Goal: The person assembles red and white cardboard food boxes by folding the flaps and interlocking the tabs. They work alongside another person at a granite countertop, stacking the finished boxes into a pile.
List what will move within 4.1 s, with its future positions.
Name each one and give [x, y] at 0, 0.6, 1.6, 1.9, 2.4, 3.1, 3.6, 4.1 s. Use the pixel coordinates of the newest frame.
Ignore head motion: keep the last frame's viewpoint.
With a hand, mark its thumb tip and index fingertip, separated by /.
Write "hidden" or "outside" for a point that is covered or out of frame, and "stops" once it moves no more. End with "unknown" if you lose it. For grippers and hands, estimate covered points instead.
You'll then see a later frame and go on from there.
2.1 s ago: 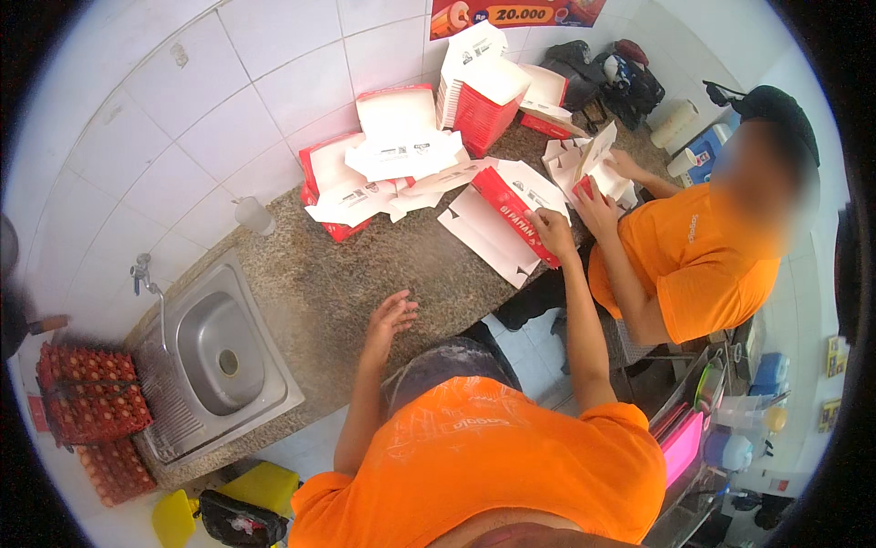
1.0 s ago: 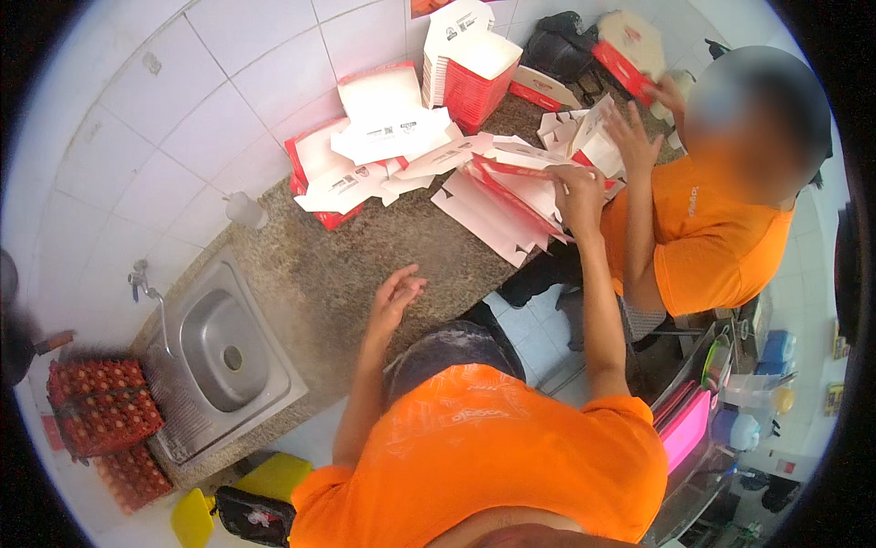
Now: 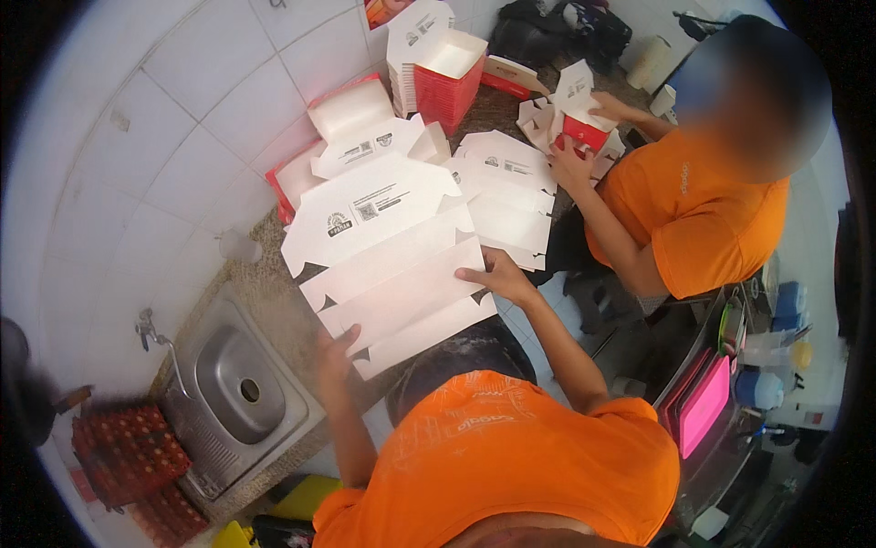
red and white cardboard food box: [390, 263] [324, 292] [330, 267] [313, 275] [431, 320] [422, 320] [403, 290] [441, 330]
left hand: [355, 323]/[339, 304] [322, 300]/[318, 287] [330, 284]/[346, 264] [353, 287]/[359, 263] [410, 314]/[415, 298] [405, 304]/[399, 283] [401, 335]/[394, 317] [447, 352]/[453, 348]
right hand: [460, 266]/[462, 257] [386, 334]/[370, 298] [394, 301]/[370, 273] [381, 286]/[373, 250] [431, 287]/[423, 277] [424, 344]/[420, 291] [466, 247]/[471, 220] [452, 296]/[450, 288]

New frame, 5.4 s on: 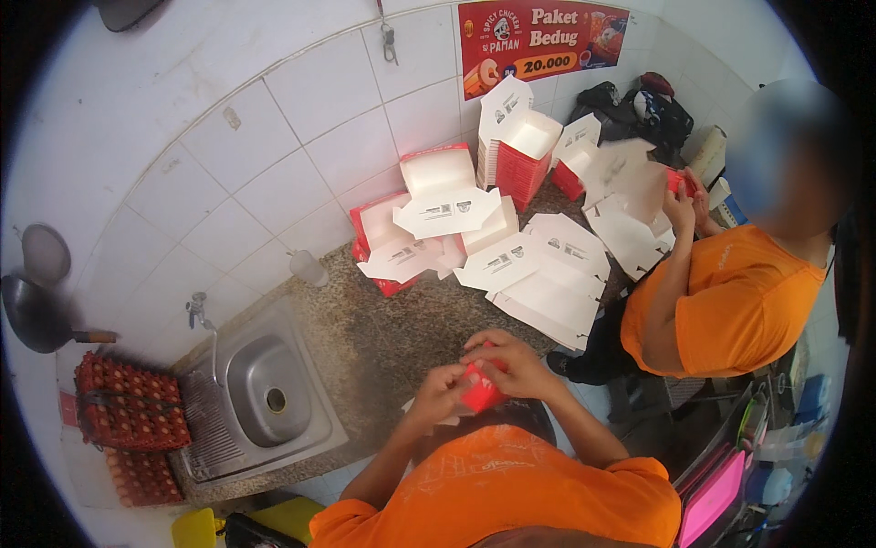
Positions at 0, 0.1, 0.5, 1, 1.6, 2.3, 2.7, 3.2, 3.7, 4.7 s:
red and white cardboard food box: [476, 389] [486, 400] [433, 318] [414, 328] [490, 352] [436, 344] [441, 214] [432, 211] stops
red and white cardboard food box: hidden hidden hidden hidden hidden hidden [550, 275] [555, 287] [475, 299] [371, 346]
left hand: [473, 378]/[480, 379] [480, 378]/[487, 381] [428, 328]/[436, 316] [414, 319]/[431, 319] [395, 309]/[399, 296] [405, 377]/[410, 347] [424, 334]/[430, 321] [448, 355]/[450, 341] [474, 339]/[468, 328] [397, 331]/[398, 327]
right hand: [480, 367]/[468, 361] [477, 368]/[464, 362] [463, 363]/[460, 351] [462, 351]/[446, 333] [517, 315]/[524, 295] [481, 318]/[476, 309] [505, 259]/[509, 250] [559, 295]/[559, 290] [478, 372]/[475, 355] [459, 356]/[450, 333]

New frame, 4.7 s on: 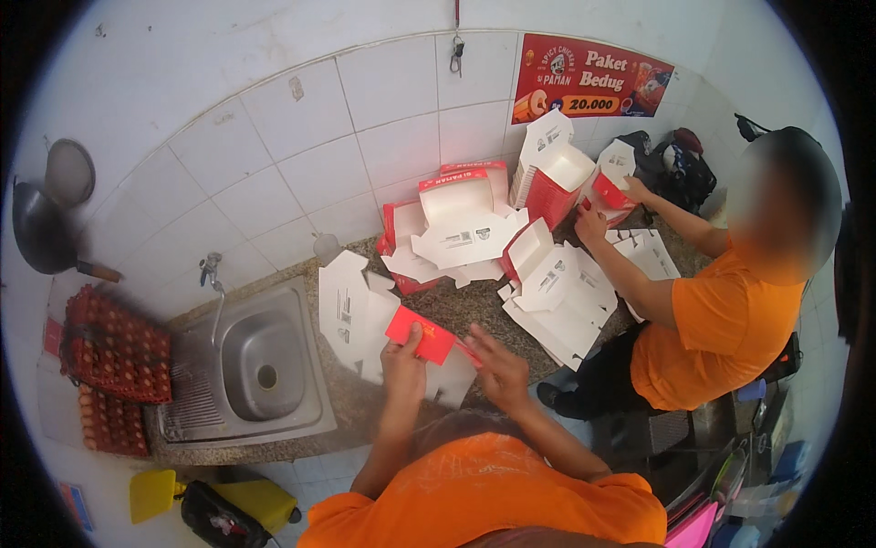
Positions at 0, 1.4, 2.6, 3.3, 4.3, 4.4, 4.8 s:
red and white cardboard food box: [393, 332] [462, 336] [468, 327] [470, 390] [429, 317] [430, 313] [417, 325]
left hand: [414, 325]/[416, 321] [451, 350]/[459, 347] [418, 374]/[416, 345] [467, 392]/[472, 399] [430, 325]/[434, 318] [429, 327]/[439, 322] [430, 323]/[448, 329]
right hand: [471, 358]/[467, 334] [482, 325]/[474, 310] [523, 325]/[516, 320] [478, 371]/[474, 359] [448, 369]/[446, 358] [450, 354]/[451, 337] [452, 341]/[453, 323]

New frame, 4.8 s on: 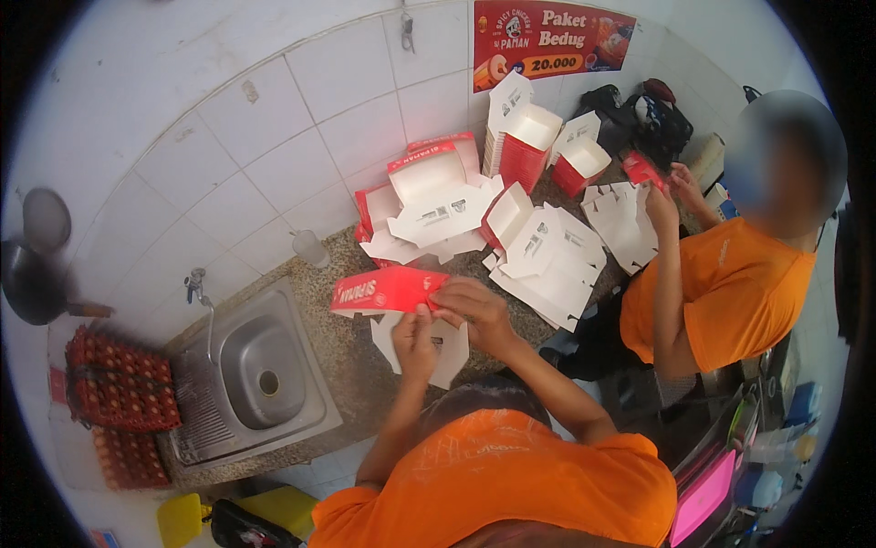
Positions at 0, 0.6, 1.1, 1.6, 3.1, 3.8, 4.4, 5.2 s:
red and white cardboard food box: [402, 307] [483, 340] [499, 351] [482, 306] [470, 246] stops
red and white cardboard food box: [557, 273] [557, 273] [557, 273] [557, 273] [549, 259] [486, 259] [441, 297] [419, 262]
left hand: [415, 303]/[434, 306] [382, 305]/[411, 290] [430, 353]/[453, 353] [426, 341]/[439, 332] [453, 333]/[458, 326] [441, 309]/[427, 297] [418, 299]/[420, 287] [416, 294]/[428, 283]
right hand: [440, 318]/[438, 300] [478, 292]/[476, 273] [487, 326]/[482, 310] [523, 268]/[497, 276] [560, 269]/[559, 266] [526, 315]/[532, 300] [452, 342]/[450, 297] [466, 338]/[458, 302]

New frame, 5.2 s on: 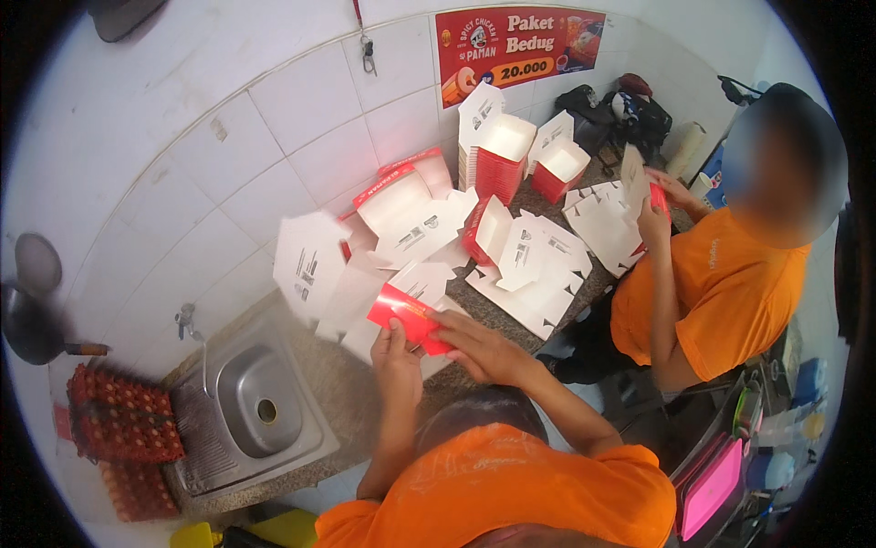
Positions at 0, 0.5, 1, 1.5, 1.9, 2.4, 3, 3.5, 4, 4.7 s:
red and white cardboard food box: [376, 304] [381, 317] [489, 366] [477, 386] [469, 382] [466, 327] [482, 378] [484, 385] [428, 308] [405, 309]
left hand: [393, 323]/[405, 311] [420, 339]/[432, 318] [465, 366]/[474, 359] [455, 370]/[457, 346] [450, 359]/[450, 336] [415, 385]/[420, 363] [468, 391]/[474, 395] [456, 372]/[467, 380] [420, 327]/[430, 319] [423, 320]/[441, 319]
right hand: [446, 362]/[435, 329] [446, 347]/[447, 315] [510, 324]/[498, 313] [482, 382]/[479, 363] [467, 392]/[464, 357] [518, 313]/[518, 300] [476, 362]/[470, 349] [478, 365]/[472, 355] [456, 372]/[458, 361] [447, 337]/[442, 320]

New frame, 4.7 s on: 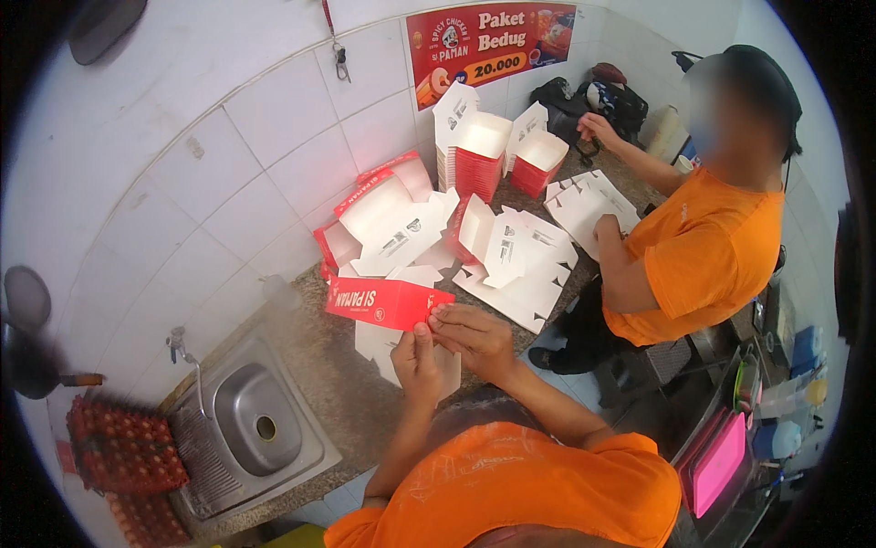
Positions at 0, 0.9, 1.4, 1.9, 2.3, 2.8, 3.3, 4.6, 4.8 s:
red and white cardboard food box: [394, 315] [465, 363] [434, 345] [406, 358] [389, 240] [378, 244] stops
red and white cardboard food box: [528, 278] [528, 278] [528, 278] [528, 278] [528, 278] [518, 284] [510, 256] [436, 295] [438, 287]
left hand: [413, 325]/[431, 322] [413, 367]/[417, 336] [420, 384]/[417, 358] [388, 365]/[393, 342] [373, 347]/[384, 333] [405, 358]/[411, 349] [412, 361]/[417, 352] [427, 332]/[422, 317] [423, 338]/[411, 322]
right hand: [439, 340]/[433, 323] [465, 339]/[438, 269] [477, 316]/[455, 318] [437, 323]/[426, 313] [462, 284]/[458, 269] [514, 315]/[513, 300] [535, 262]/[541, 264] [500, 320]/[515, 301] [493, 314]/[501, 299]

